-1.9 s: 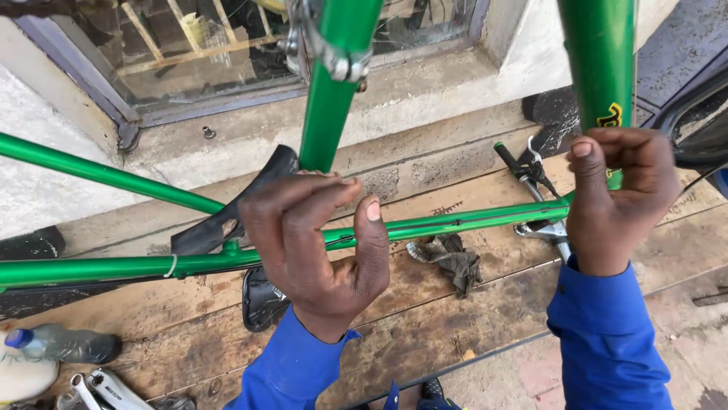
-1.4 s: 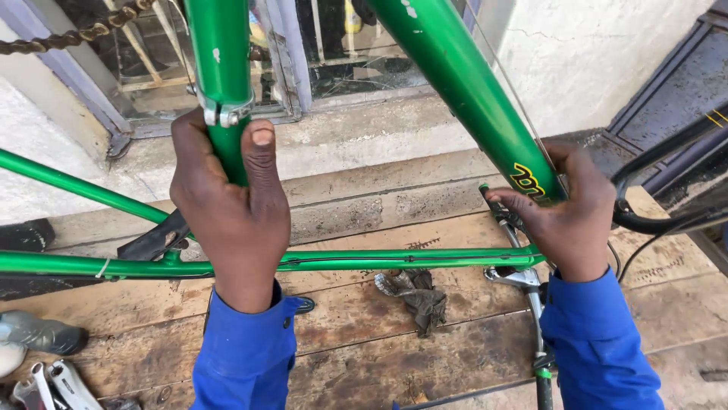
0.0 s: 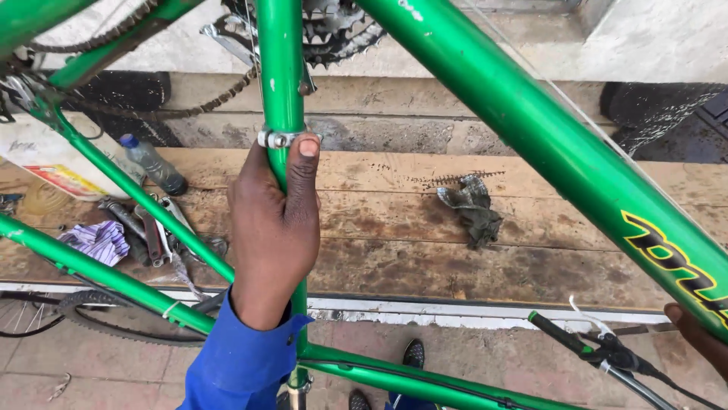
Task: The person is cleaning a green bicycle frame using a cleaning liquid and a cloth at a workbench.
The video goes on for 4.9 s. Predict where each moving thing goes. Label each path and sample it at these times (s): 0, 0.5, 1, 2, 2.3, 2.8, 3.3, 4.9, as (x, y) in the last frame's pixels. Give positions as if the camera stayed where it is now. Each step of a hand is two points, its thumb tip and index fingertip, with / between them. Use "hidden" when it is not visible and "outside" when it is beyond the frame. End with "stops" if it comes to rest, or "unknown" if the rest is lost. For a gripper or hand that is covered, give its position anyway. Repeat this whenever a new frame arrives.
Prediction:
green bicycle frame: (287, 171) (319, 230) (353, 244) (368, 245) (375, 236) stops
left hand: (308, 146)/(307, 178) (337, 196)/(328, 218) (374, 211)/(362, 224) (387, 210)/(374, 221) (392, 203)/(379, 215) (396, 201)/(383, 212) (397, 200)/(385, 212) (404, 197)/(388, 212)
right hand: (666, 313)/(692, 286) (562, 345)/(582, 332) (541, 335)/(556, 325) (524, 311)/(535, 295) (524, 305)/(552, 298) (518, 293)/(553, 291) (509, 284)/(532, 261) unknown

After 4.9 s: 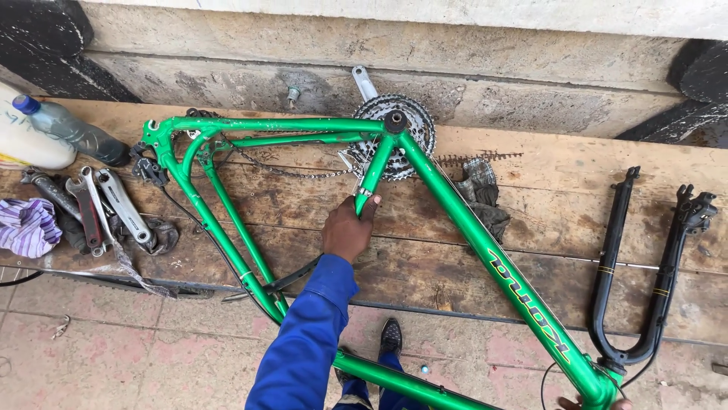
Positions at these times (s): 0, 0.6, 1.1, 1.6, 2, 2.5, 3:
left hand: (378, 196)/(362, 208) (370, 188)/(355, 204) (371, 188)/(359, 203) (366, 219)/(352, 209) (324, 313)/(329, 305) (310, 350)/(300, 352) (294, 365)/(298, 367)

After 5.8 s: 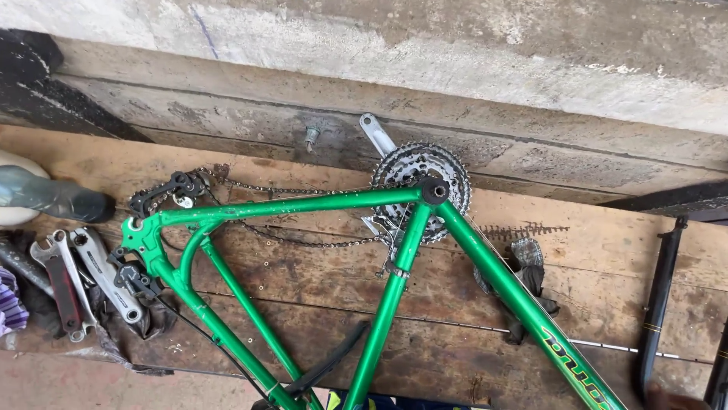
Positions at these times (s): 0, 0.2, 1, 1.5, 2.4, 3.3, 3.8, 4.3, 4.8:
clear plastic bottle of dark liquid: (51, 196) (51, 196) (51, 196) (51, 196) (51, 196) (34, 173) (179, 194) (479, 342) (472, 335)
blue bottle cap: outside outside outside outside outside outside (125, 176) (503, 347) (500, 356)

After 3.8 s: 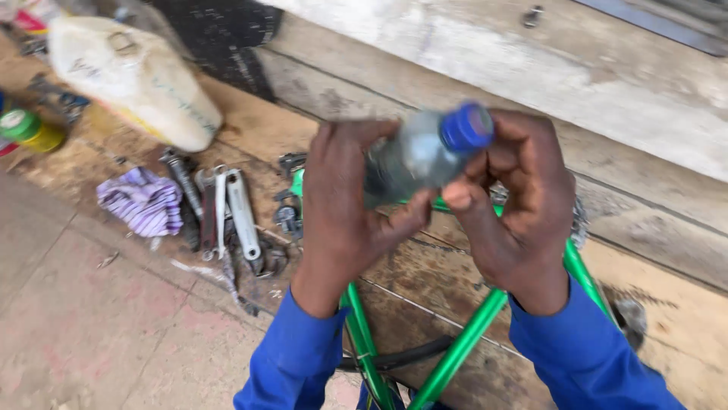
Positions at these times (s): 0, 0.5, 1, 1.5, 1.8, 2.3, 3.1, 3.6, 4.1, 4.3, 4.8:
clear plastic bottle of dark liquid: (415, 157) (605, 380) (576, 377) (574, 379) (584, 378) (584, 381) (577, 362) (543, 393) (528, 392) (525, 393) (517, 396)
blue bottle cap: (466, 126) (648, 381) (625, 395) (624, 397) (639, 394) (637, 395) (679, 401) (626, 388) (604, 382) (601, 383) (596, 384)
left hand: (432, 187)/(393, 130) outside/(640, 363) (604, 408)/(598, 361) (605, 408)/(614, 375) (614, 406)/(618, 371) (616, 408)/(619, 377) (626, 409)/(606, 358) outside/(556, 386) outside/(535, 378) outside/(530, 374) outside/(528, 379)
right hand: (452, 188)/(476, 126) (627, 398)/(648, 381) (605, 395)/(626, 388) (617, 402)/(610, 384) (617, 405)/(642, 389) outside/(631, 381) outside/(676, 385) (630, 407)/(621, 372) (607, 401)/(599, 370) (605, 401)/(595, 371) (600, 400)/(589, 373)

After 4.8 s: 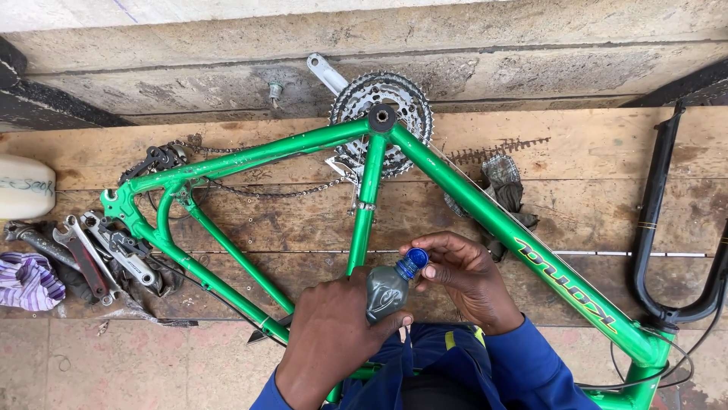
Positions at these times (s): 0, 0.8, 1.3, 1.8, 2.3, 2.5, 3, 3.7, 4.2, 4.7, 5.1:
clear plastic bottle of dark liquid: (386, 293) (383, 296) (381, 296) (381, 297) (381, 295) (380, 295) (379, 293) (378, 293) (357, 268) (297, 234) (296, 232)
blue bottle cap: (417, 257) (414, 262) (412, 263) (410, 263) (409, 262) (408, 261) (406, 259) (407, 257) (411, 240) (411, 129) (399, 94)
left hand: (410, 317)/(372, 278) (408, 321)/(362, 288) (407, 324)/(360, 292) (407, 324)/(361, 296) (406, 324)/(364, 294) (405, 322)/(361, 295) (404, 318)/(359, 298) (405, 318)/(359, 292) (389, 291)/(361, 251) (320, 238)/(297, 213) (316, 240)/(297, 211)
right hand: (423, 270)/(415, 249) (419, 274)/(410, 253) (418, 275)/(409, 255) (417, 275)/(407, 255) (415, 274)/(406, 254) (414, 273)/(405, 253) (412, 269)/(403, 251) (415, 267)/(405, 249) (419, 251)/(409, 225) (416, 144)/(414, 117) (404, 107)/(403, 82)

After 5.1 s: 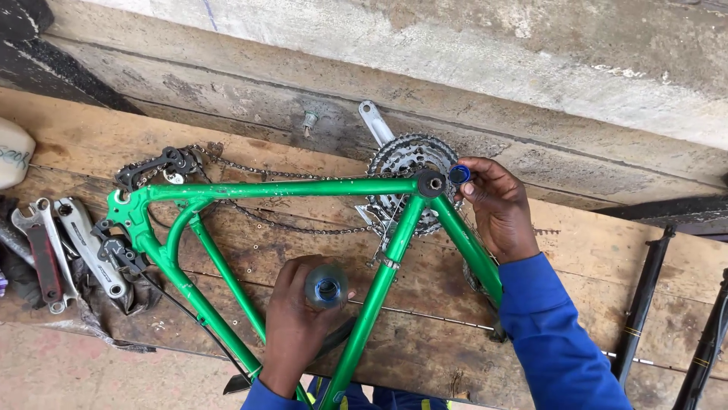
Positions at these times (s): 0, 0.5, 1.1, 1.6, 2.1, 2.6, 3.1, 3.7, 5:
right hand: (462, 188)/(464, 164) (454, 186)/(455, 164) (452, 185)/(453, 165) (451, 185)/(453, 165) (453, 187)/(455, 167) (452, 187)/(454, 167) (450, 185)/(449, 165) (447, 185)/(447, 167) (466, 186)/(460, 164)

